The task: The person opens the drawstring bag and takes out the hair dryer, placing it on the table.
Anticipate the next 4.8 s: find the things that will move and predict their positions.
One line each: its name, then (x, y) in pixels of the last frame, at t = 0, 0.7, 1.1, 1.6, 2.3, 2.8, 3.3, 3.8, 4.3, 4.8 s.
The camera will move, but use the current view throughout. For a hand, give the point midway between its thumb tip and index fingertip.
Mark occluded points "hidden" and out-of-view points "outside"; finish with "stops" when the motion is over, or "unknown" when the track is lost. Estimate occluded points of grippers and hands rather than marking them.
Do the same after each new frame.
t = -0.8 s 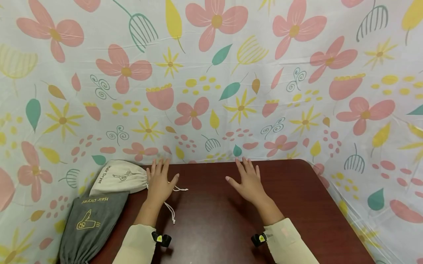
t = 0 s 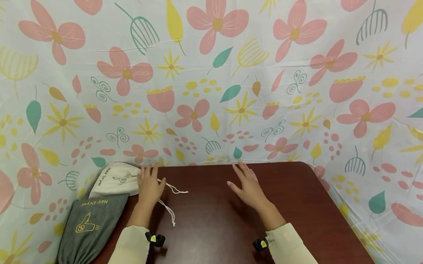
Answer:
cream drawstring hair dryer bag: (120, 179) (120, 179) (120, 179) (120, 179) (118, 179) (117, 178) (119, 178) (121, 176) (123, 175) (129, 173)
left hand: (168, 171) (161, 176) (160, 178) (158, 181) (155, 183) (154, 182) (153, 178) (152, 175) stops

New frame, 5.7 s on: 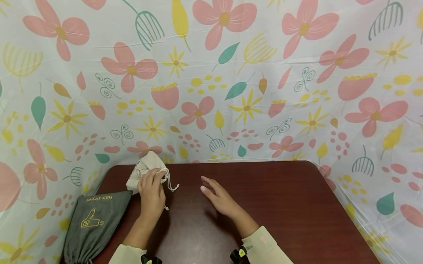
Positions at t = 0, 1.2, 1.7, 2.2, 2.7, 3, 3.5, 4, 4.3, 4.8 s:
cream drawstring hair dryer bag: (147, 170) (165, 178) (170, 182) (171, 183) (173, 186) (174, 187) (174, 188) (175, 190) (176, 190) (181, 192)
left hand: (169, 178) (190, 191) (196, 199) (197, 205) (182, 200) (177, 204) (173, 199) (175, 201) (177, 202) (181, 203)
right hand: (208, 182) (199, 184) (200, 186) (200, 191) (201, 193) (201, 194) (200, 197) (201, 200) (202, 201) (206, 206)

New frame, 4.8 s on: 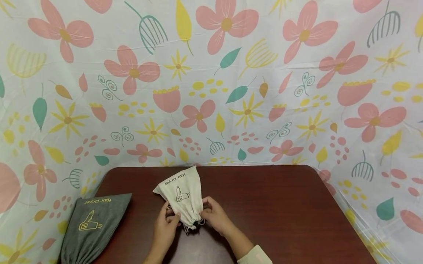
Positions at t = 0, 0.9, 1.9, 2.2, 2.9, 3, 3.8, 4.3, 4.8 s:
cream drawstring hair dryer bag: (181, 195) (194, 194) (207, 193) (208, 194) (208, 195) (207, 194) (209, 191) (209, 186) (209, 183)
left hand: (181, 207) (190, 205) (204, 204) (204, 206) (208, 216) (208, 215) (209, 209) (210, 205) (210, 201)
right hand: (206, 210) (214, 212) (223, 211) (224, 213) (222, 216) (221, 216) (221, 210) (221, 205) (221, 201)

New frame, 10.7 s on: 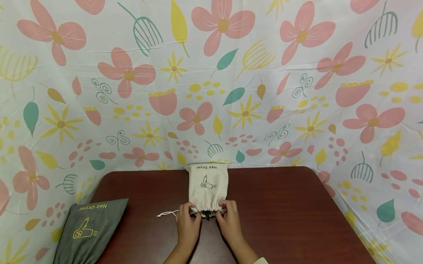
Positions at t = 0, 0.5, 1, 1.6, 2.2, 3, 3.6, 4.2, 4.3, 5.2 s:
left hand: (204, 209) (203, 208) (201, 207) (200, 206) (198, 206) (196, 206) (195, 206) (192, 208) stops
right hand: (225, 209) (225, 208) (226, 208) (228, 207) (229, 207) (233, 205) stops

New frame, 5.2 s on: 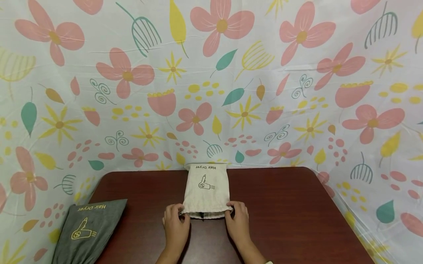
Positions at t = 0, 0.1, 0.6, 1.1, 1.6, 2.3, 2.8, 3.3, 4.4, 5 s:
left hand: (192, 211) (194, 213) (204, 218) (204, 212) (205, 207) (208, 205) (209, 204) (208, 204) (207, 201) (202, 200)
right hand: (234, 208) (233, 208) (231, 207) (230, 207) (228, 208) (226, 206) (225, 208) (225, 210) (226, 206) (228, 202)

